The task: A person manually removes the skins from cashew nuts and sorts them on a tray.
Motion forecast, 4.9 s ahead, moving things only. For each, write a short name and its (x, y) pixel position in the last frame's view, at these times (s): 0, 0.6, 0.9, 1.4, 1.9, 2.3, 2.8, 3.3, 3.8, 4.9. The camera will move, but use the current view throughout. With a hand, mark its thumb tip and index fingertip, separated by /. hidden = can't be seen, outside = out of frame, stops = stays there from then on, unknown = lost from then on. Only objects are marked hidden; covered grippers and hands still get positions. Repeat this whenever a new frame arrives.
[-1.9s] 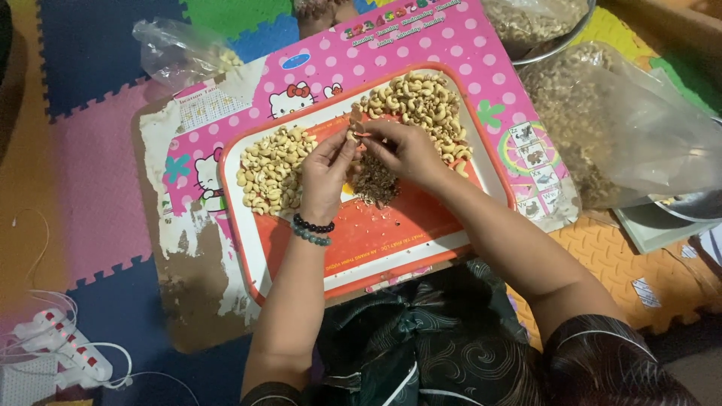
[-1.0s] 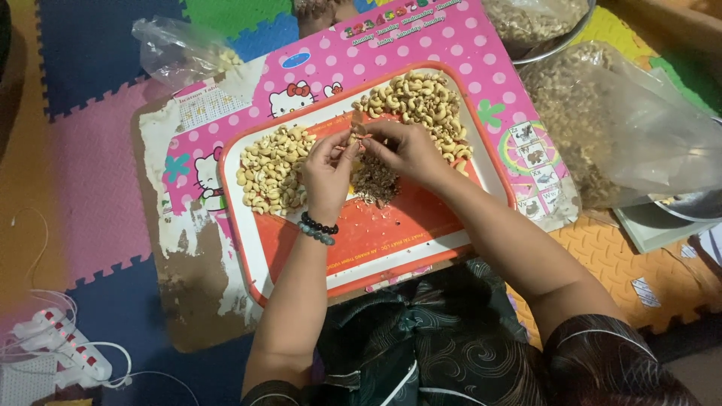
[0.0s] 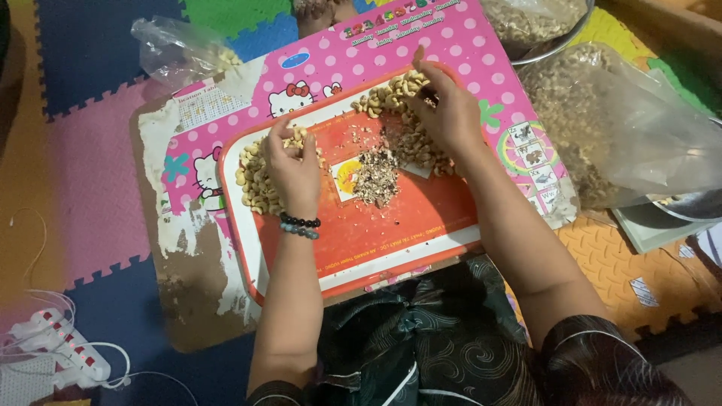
small dark peeling knife: (430, 98) (474, 141) (473, 146) (386, 127) (381, 126) (375, 129) (371, 140) (381, 127) (367, 136) (367, 142)
cashew nut: hidden hidden (396, 103) (362, 133) (345, 134) (346, 135) (354, 145) (348, 143) (344, 131) (350, 136)
left hand: (310, 139)/(290, 116) (287, 133)/(282, 117) (322, 151)/(328, 125) (366, 149)/(361, 127) (344, 137)/(345, 127) (344, 136)/(343, 126) (355, 148)/(354, 146) (341, 139)/(345, 141) (348, 140)/(335, 121) (353, 144)/(345, 133)
right hand: (413, 105)/(418, 66) (404, 126)/(397, 102) (405, 128)/(396, 101) (357, 136)/(366, 100) (368, 131)/(362, 103) (353, 141)/(354, 123) (359, 153)/(355, 114) (367, 134)/(373, 87) (362, 143)/(353, 124) (362, 147)/(355, 138)

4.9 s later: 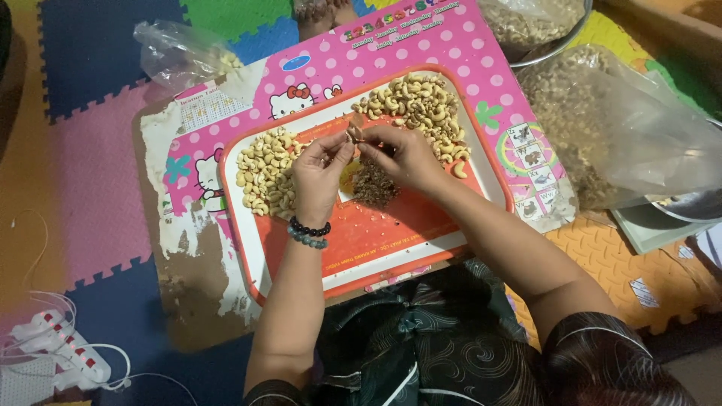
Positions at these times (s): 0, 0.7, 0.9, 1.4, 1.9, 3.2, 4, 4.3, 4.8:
left hand: (353, 143)/(346, 133) (351, 144)/(347, 135) (346, 140)/(339, 125) (347, 143)/(344, 134) (346, 142)/(342, 132) (350, 143)/(342, 132) (350, 141)/(355, 136) (354, 147)/(352, 142) (358, 147)/(354, 146)

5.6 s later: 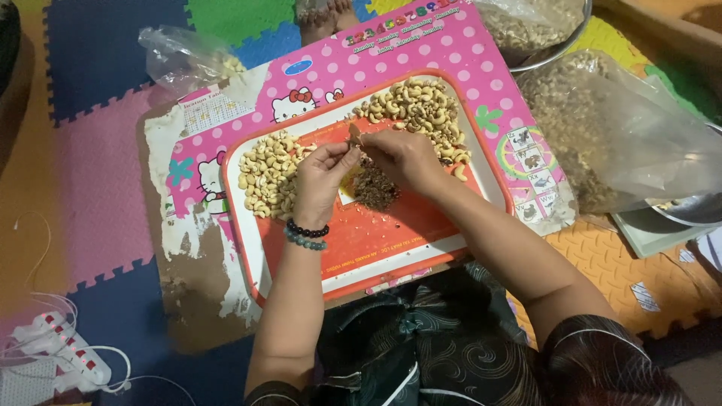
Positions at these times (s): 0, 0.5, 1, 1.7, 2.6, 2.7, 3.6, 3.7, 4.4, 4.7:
right hand: (371, 148)/(358, 143) (365, 147)/(358, 133) (362, 150)/(356, 137) (366, 148)/(358, 139) (363, 151)/(359, 139) (365, 151)/(358, 141) (368, 146)/(360, 138) (369, 144)/(361, 137) (364, 148)/(359, 128) (366, 147)/(359, 134)

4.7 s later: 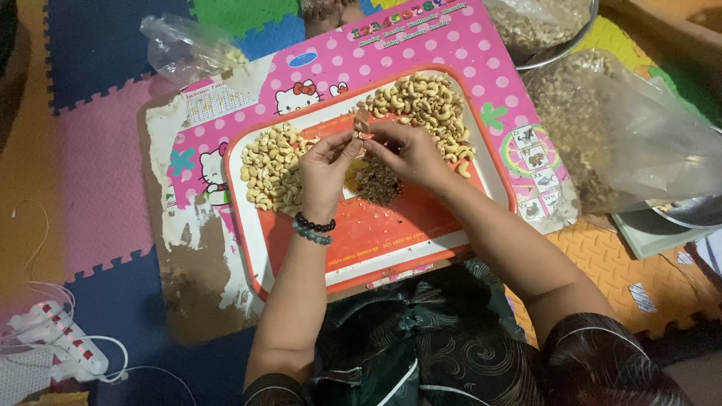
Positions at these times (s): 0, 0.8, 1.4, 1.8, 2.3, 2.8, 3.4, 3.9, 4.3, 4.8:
small dark peeling knife: (373, 136) (374, 135) (378, 127) (378, 132) (375, 134) (423, 111) (398, 122) (398, 116) (376, 133) (380, 131)
cashew nut: (358, 135) (359, 135) (360, 134) (359, 134) (356, 134) (316, 133) hidden hidden hidden hidden
left hand: (359, 141)/(352, 132) (359, 142)/(353, 136) (359, 140)/(354, 133) (360, 141)/(354, 130) (357, 139)/(352, 132) (319, 137)/(313, 131) (362, 142)/(361, 128) (357, 142)/(358, 128) stops
right hand: (369, 142)/(363, 129) (367, 142)/(362, 130) (370, 131)/(365, 124) (364, 137)/(360, 125) (366, 143)/(363, 126) (411, 112)/(407, 75) (379, 132)/(378, 99) (380, 122)/(381, 86) (366, 141)/(363, 123) (369, 133)/(365, 123)

